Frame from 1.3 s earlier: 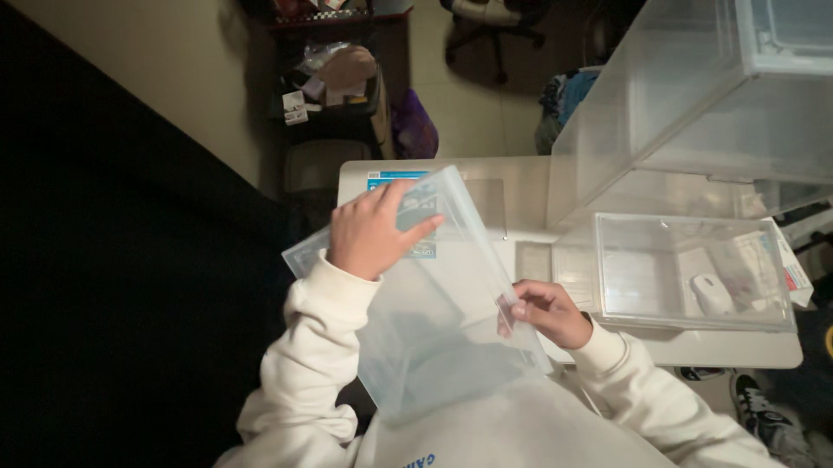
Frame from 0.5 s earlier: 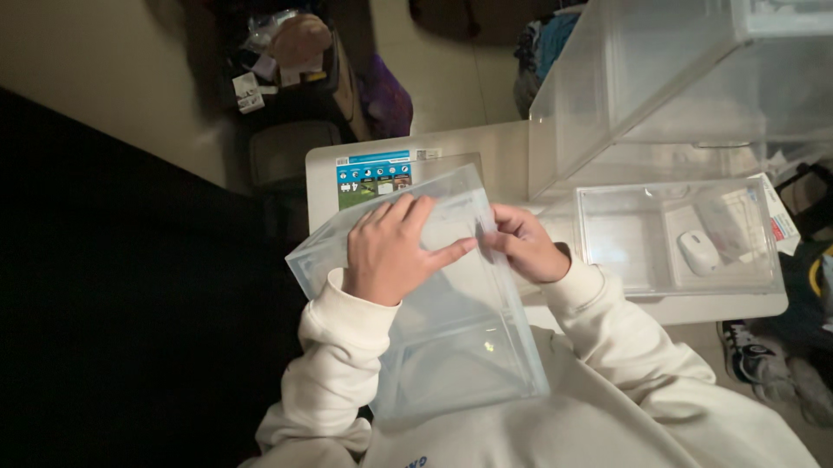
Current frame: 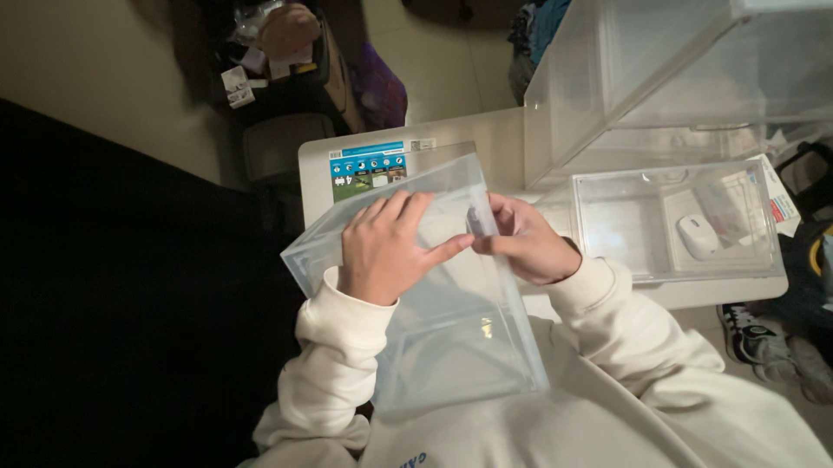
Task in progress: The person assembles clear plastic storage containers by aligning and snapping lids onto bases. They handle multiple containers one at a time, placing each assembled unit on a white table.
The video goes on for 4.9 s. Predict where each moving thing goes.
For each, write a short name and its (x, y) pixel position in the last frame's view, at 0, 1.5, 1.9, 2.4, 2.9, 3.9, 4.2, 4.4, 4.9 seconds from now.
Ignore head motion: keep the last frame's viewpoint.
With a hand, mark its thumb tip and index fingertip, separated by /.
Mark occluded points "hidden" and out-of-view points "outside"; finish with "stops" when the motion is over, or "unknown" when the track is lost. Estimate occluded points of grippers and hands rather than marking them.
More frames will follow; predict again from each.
clear plastic storage box: (427, 289) (432, 286) (432, 284) (428, 288) (429, 284) (405, 231) (428, 264) (439, 265) (441, 283)
left hand: (469, 241)/(429, 199) (468, 235)/(432, 198) (466, 239)/(432, 201) (454, 238)/(418, 210) (461, 247)/(423, 207) (456, 303)/(413, 258) (464, 314)/(437, 303) (477, 325)/(457, 308) (457, 272)/(454, 261)
right hand: (479, 245)/(461, 215) (466, 235)/(459, 209) (474, 238)/(465, 215) (474, 205)/(460, 184) (498, 193)/(478, 187) (489, 256)/(472, 252) (469, 280)/(477, 262) (505, 273)/(490, 263) (493, 306)/(487, 287)

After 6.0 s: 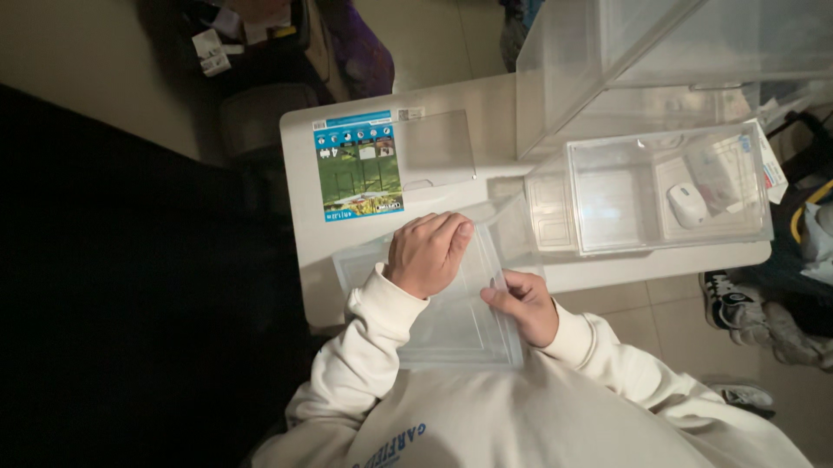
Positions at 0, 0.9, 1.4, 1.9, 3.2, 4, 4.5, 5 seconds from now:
clear plastic storage box: (442, 289) (435, 292) (438, 296) (435, 297) (445, 274) (439, 264) (456, 272) (444, 300)
left hand: (468, 226)/(463, 233) (474, 232)/(471, 235) (482, 239)/(477, 240) (479, 239)/(473, 244) (406, 230)/(417, 217) (341, 215)/(355, 204) (289, 210)/(326, 202) (306, 309)/(332, 267)
right hand: (487, 296)/(495, 306) (486, 251)/(497, 280) (500, 255)/(508, 283) (499, 253)/(501, 278) (430, 226)/(429, 214) (459, 193)/(447, 164) (504, 164)/(504, 147) (512, 224)/(521, 211)

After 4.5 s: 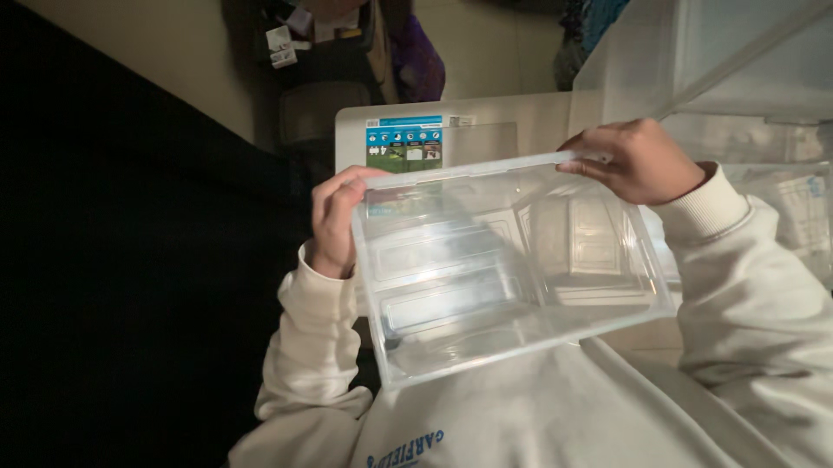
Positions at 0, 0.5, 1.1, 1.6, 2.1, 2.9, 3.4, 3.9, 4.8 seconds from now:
clear plastic storage box: (505, 266) (496, 288) (442, 221) (432, 261) (431, 265) (441, 268) (440, 267) (438, 265) (443, 273)
left hand: (357, 187)/(390, 185) (370, 277)/(392, 245) (509, 342)/(496, 320) (434, 169)/(407, 127) (459, 148)/(442, 145) (467, 152)/(452, 159) (470, 153)/(454, 161) (467, 152)/(451, 158) (471, 155)/(458, 164)
right hand: (563, 170)/(564, 153) (568, 225)/(580, 213) (507, 234)/(497, 226) (477, 304)/(469, 273) (512, 296)/(492, 261) (493, 284)/(500, 262) (489, 280)/(511, 264) (507, 290)/(502, 282) (524, 288)/(508, 276)

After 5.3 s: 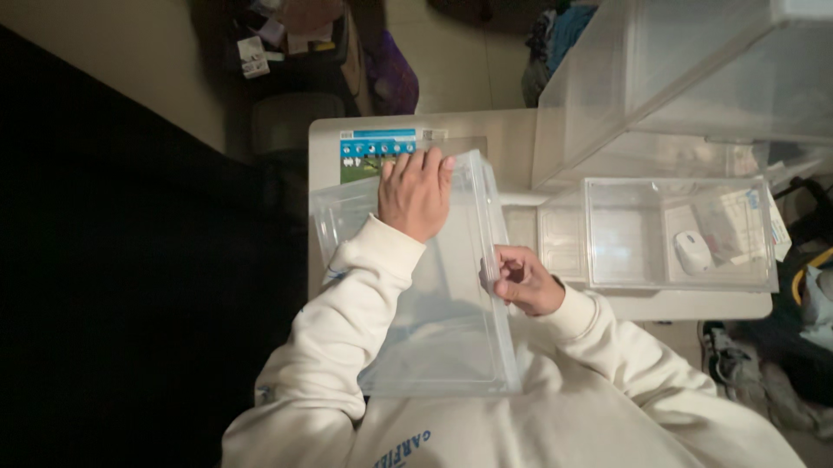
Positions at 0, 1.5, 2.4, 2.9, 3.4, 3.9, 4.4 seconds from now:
clear plastic storage box: (423, 278) (424, 275) (427, 278) (427, 279) (430, 278) (425, 265) (437, 257)
left hand: (450, 161)/(438, 167) (452, 161)/(439, 169) (464, 163)/(449, 171) (479, 172)/(458, 176) (482, 169)/(463, 173) (375, 161)/(374, 131) (319, 198)/(340, 176)
right hand: (499, 289)/(492, 284) (500, 248)/(491, 256) (509, 191)/(489, 188) (491, 215)/(483, 193) (488, 213)/(483, 187) (506, 177)/(502, 175) (538, 166)/(522, 169)

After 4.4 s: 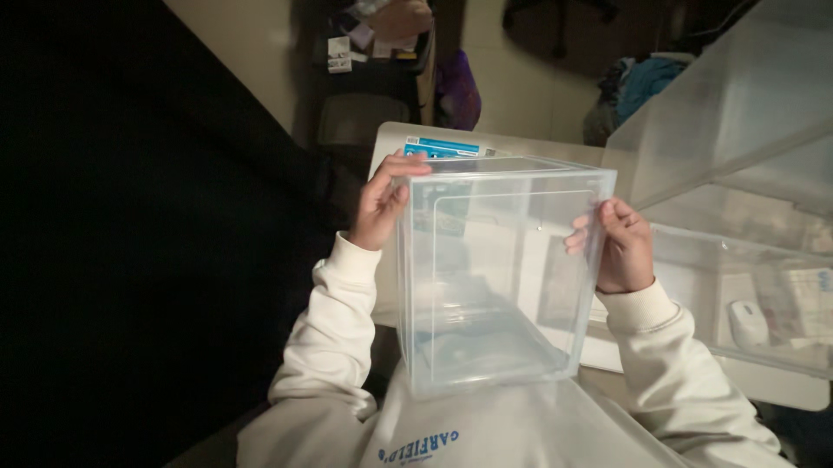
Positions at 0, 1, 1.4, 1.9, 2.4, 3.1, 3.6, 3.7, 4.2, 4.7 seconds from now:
clear plastic storage box: (495, 270) (501, 246) (511, 246) (526, 243) (549, 235) (478, 234) (438, 264) (444, 268) (450, 274) (448, 280)
left hand: (405, 191)/(425, 175) (460, 236)/(458, 193) (488, 267)/(477, 211) (504, 274)/(487, 245) (493, 292)/(482, 263) (501, 309)/(453, 265) (518, 322)/(483, 276) (523, 326)/(489, 282) (517, 315)/(498, 292) (512, 309)/(496, 300)
right hand: (608, 205)/(591, 205) (639, 231)/(634, 204) (640, 240)/(637, 223) (639, 249)/(649, 228) (662, 254)/(669, 242) (576, 268)/(592, 234) (543, 313)/(531, 261) (528, 315)/(531, 261) (532, 370)/(534, 263) (526, 371)/(533, 272)

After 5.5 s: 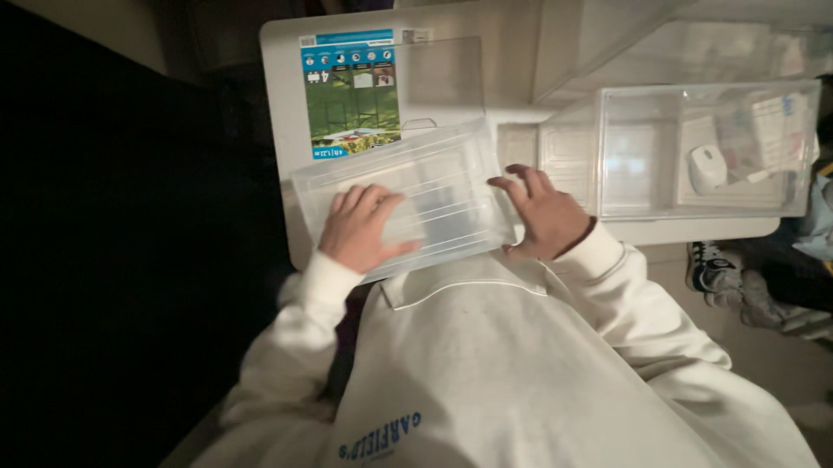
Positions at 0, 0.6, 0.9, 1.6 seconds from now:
clear plastic storage box: (404, 202) (411, 187) (415, 181) (427, 197)
left hand: (416, 247)/(400, 199) (396, 265)/(375, 197) (400, 258)/(367, 197) (328, 215)/(312, 191)
right hand: (506, 252)/(492, 180) (483, 290)/(466, 260) (494, 334)/(456, 317) (419, 274)/(388, 204)

